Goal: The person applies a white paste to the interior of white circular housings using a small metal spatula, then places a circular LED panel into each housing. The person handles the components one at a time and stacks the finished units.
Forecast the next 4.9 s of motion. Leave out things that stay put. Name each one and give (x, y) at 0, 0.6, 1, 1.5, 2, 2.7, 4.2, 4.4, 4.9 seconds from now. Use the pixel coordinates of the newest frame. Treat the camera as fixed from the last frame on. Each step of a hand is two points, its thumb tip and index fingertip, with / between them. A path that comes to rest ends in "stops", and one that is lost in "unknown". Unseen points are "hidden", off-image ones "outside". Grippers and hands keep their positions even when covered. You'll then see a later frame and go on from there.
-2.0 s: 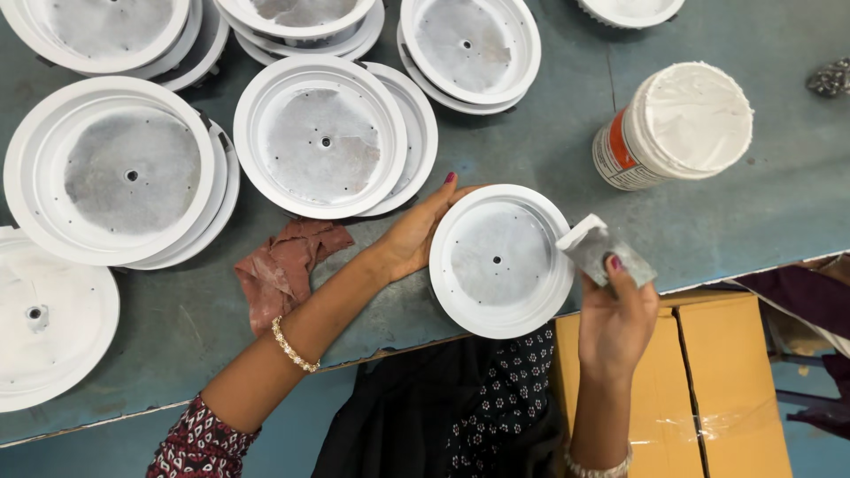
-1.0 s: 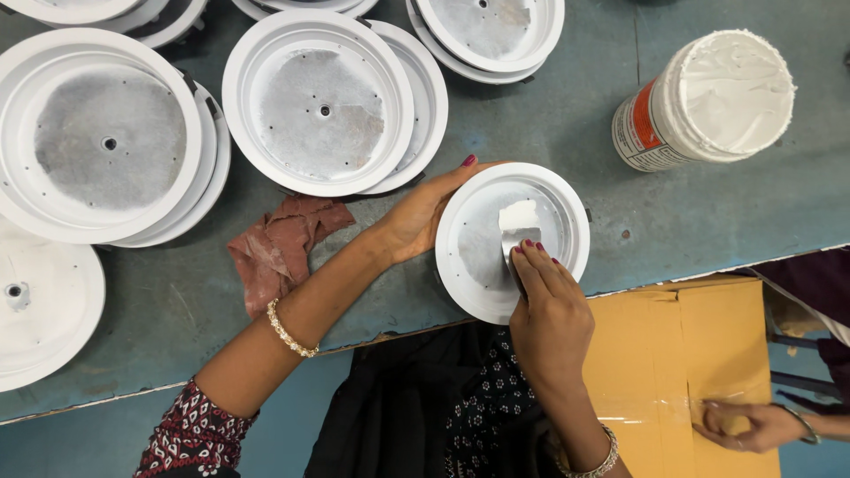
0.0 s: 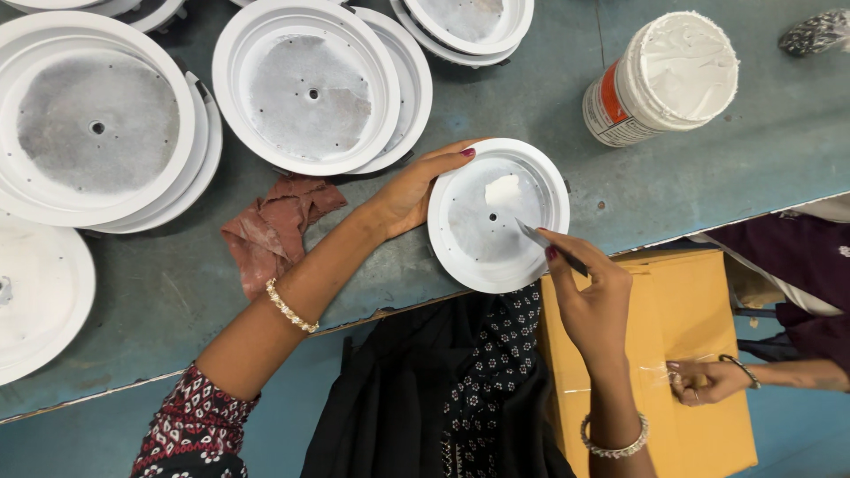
small white circular housing: (498, 215) (501, 217) (495, 219) (496, 220) (493, 220) (496, 223) (507, 230) stops
small metal spatula: (547, 244) (720, 53) (679, 80) (699, 78) (742, 58) (539, 209) (525, 186) (517, 189) (510, 227)
left hand: (467, 154)/(494, 147) (476, 160)/(498, 148) (471, 164)/(489, 151) (471, 168)/(489, 153) (468, 167)/(490, 153) (470, 166)/(493, 149) (485, 176)/(519, 155) (484, 176)/(517, 153) (477, 179)/(513, 152)
right hand: (551, 254)/(547, 230) (728, 51)/(725, 34) (684, 80)/(675, 63) (717, 76)/(709, 57) (756, 61)/(756, 40) (551, 239)/(549, 204) (519, 190)/(522, 185) (506, 196)/(521, 193) (502, 225)/(489, 202)

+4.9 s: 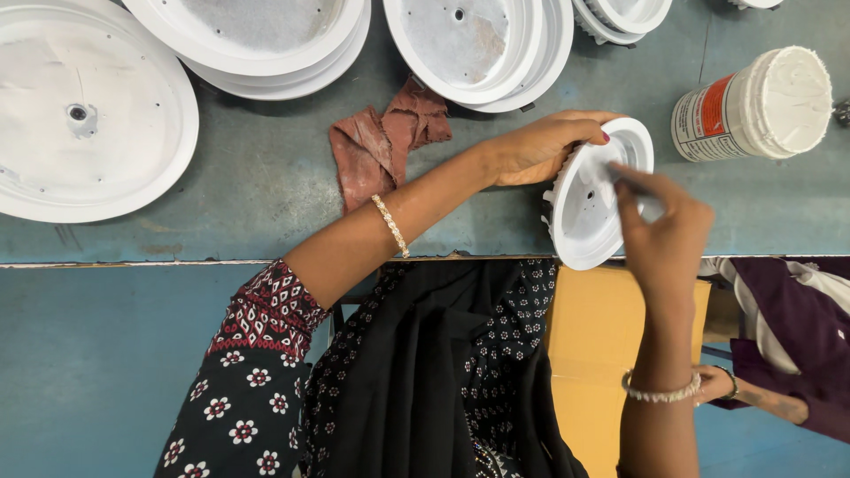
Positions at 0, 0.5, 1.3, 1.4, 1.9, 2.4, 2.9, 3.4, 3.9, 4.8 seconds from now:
small white circular housing: (599, 194) (597, 188) (592, 193) (591, 193) (591, 184) (593, 184) (593, 176) (606, 162) (609, 158) (614, 164)
small metal spatula: (630, 190) (575, 222) (612, 222) (605, 232) (643, 210) (646, 228) (655, 206) (666, 191) (607, 177) (654, 192)
left hand: (601, 137)/(633, 124) (594, 131)/(626, 122) (589, 140)/(611, 126) (584, 148)/(604, 133) (577, 131)/(597, 116) (584, 104)/(605, 122) (596, 100)/(619, 126) (602, 114)/(625, 90) (602, 114)/(628, 83) (608, 124)/(636, 87)
right hand: (620, 186)/(617, 161) (595, 239)/(569, 211) (623, 239)/(616, 213) (601, 257)/(597, 232) (636, 208)/(632, 194) (655, 235)/(658, 216) (658, 210)/(663, 194) (653, 195)/(661, 169) (598, 197)/(599, 162) (642, 187)/(647, 161)

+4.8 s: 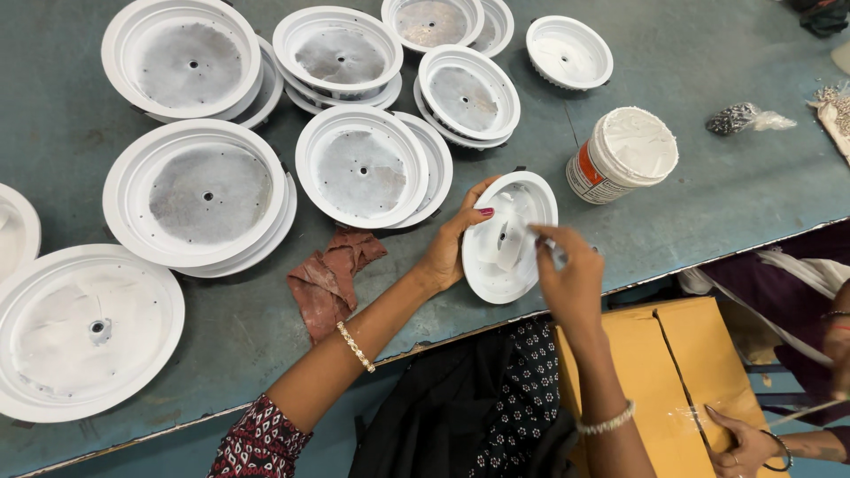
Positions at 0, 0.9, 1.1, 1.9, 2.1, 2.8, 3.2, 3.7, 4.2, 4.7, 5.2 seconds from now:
small metal spatula: (550, 248) (531, 202) (490, 229) (490, 293) (536, 274) (548, 240) (516, 298) (516, 291) (512, 257) (498, 220) (529, 243)
left hand: (484, 213)/(502, 180) (482, 199)/(505, 182) (477, 192)/(503, 180) (482, 206)/(500, 184) stops
right hand: (540, 247)/(533, 227) (520, 202)/(528, 203) (489, 239)/(488, 213) (513, 308)/(480, 277) (546, 286)/(526, 266) (540, 240)/(533, 217) (517, 296)/(506, 270) (522, 297)/(515, 276) (513, 276)/(522, 247) (498, 226)/(500, 206) (534, 260)/(531, 233)

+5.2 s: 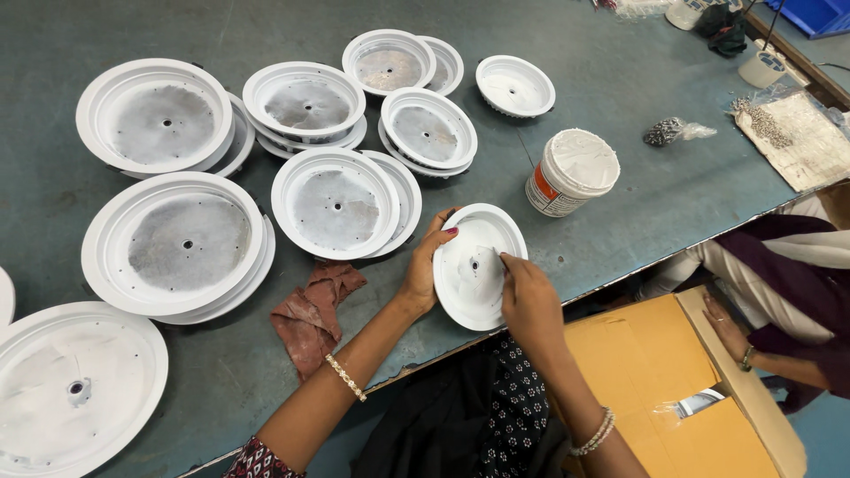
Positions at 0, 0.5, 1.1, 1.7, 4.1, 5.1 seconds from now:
small white circular housing: (479, 267) (477, 264) (476, 263) (482, 265) outside (68, 167)
small metal spatula: (502, 262) (540, 264) (496, 258) (526, 270) (556, 211) (550, 234)
left hand: (451, 233)/(464, 213) (445, 231)/(458, 212) (442, 226)/(453, 221) (446, 228)/(456, 223) outside (17, 54)/outside
right hand: (508, 277)/(503, 252) (532, 270)/(532, 257) (512, 272)/(497, 249) (535, 285)/(519, 270) (563, 211)/(556, 213) (552, 244)/(549, 231)

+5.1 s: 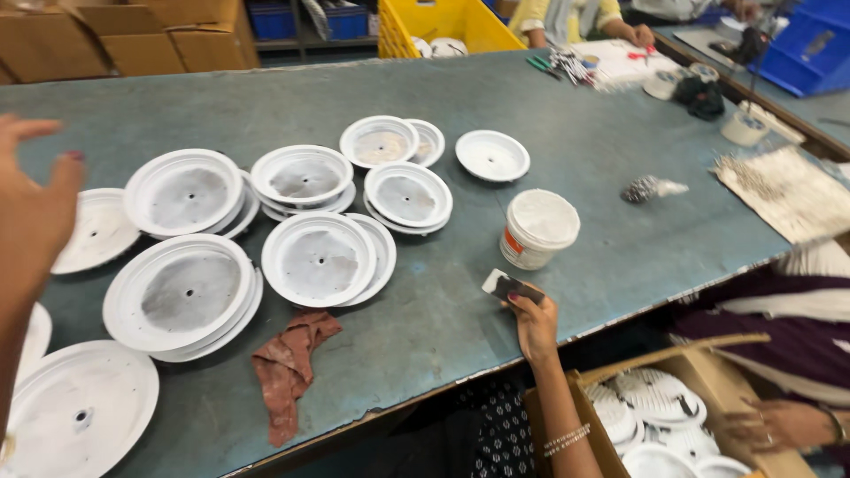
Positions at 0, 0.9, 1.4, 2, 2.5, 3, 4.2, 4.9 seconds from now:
small metal spatula: (513, 288) (501, 296) (493, 299) (495, 299) (491, 299) (491, 300) (504, 304) (513, 297)
left hand: (74, 157)/(59, 123) outside (395, 343)/(402, 342) (401, 342)/(404, 349) (387, 342)/(384, 351) (375, 330)/(372, 376) (400, 342)/(411, 331) (357, 320)/(349, 307)
right hand: (515, 297)/(512, 285) (503, 305)/(500, 291) (496, 308)/(490, 294) (497, 309)/(491, 295) (495, 308)/(489, 295) (496, 309)/(489, 293) (506, 310)/(499, 298) (515, 307)/(511, 293)

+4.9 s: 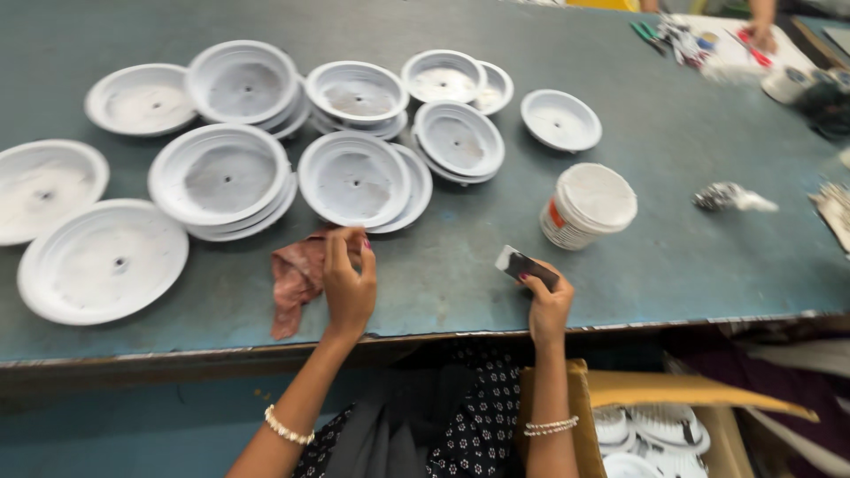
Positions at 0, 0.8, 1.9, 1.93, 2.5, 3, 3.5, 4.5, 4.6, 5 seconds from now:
small metal spatula: (526, 267) (541, 262) (553, 267) (553, 268) (547, 262) (540, 253) (648, 179) (628, 179) (640, 179) (658, 179)
white circular housing with grey interior: (353, 179) (404, 209) (468, 305) (469, 306) (470, 304) (464, 301) (434, 286) (441, 280) stops
left hand: (363, 243)/(358, 229) (353, 198)/(342, 221) (385, 287)/(413, 296) (386, 287)/(413, 295) (395, 278)/(424, 258) (421, 356)/(410, 255) (374, 264)/(399, 257) (382, 257)/(410, 237) stops
right hand: (525, 277)/(525, 263) (550, 272)/(553, 263) (562, 285)/(544, 261) (562, 286)/(545, 261) (558, 279)/(542, 255) (551, 268)/(534, 249) (649, 187)/(648, 180) (640, 178)/(627, 171) (653, 178)/(639, 171) (668, 182)/(656, 173)

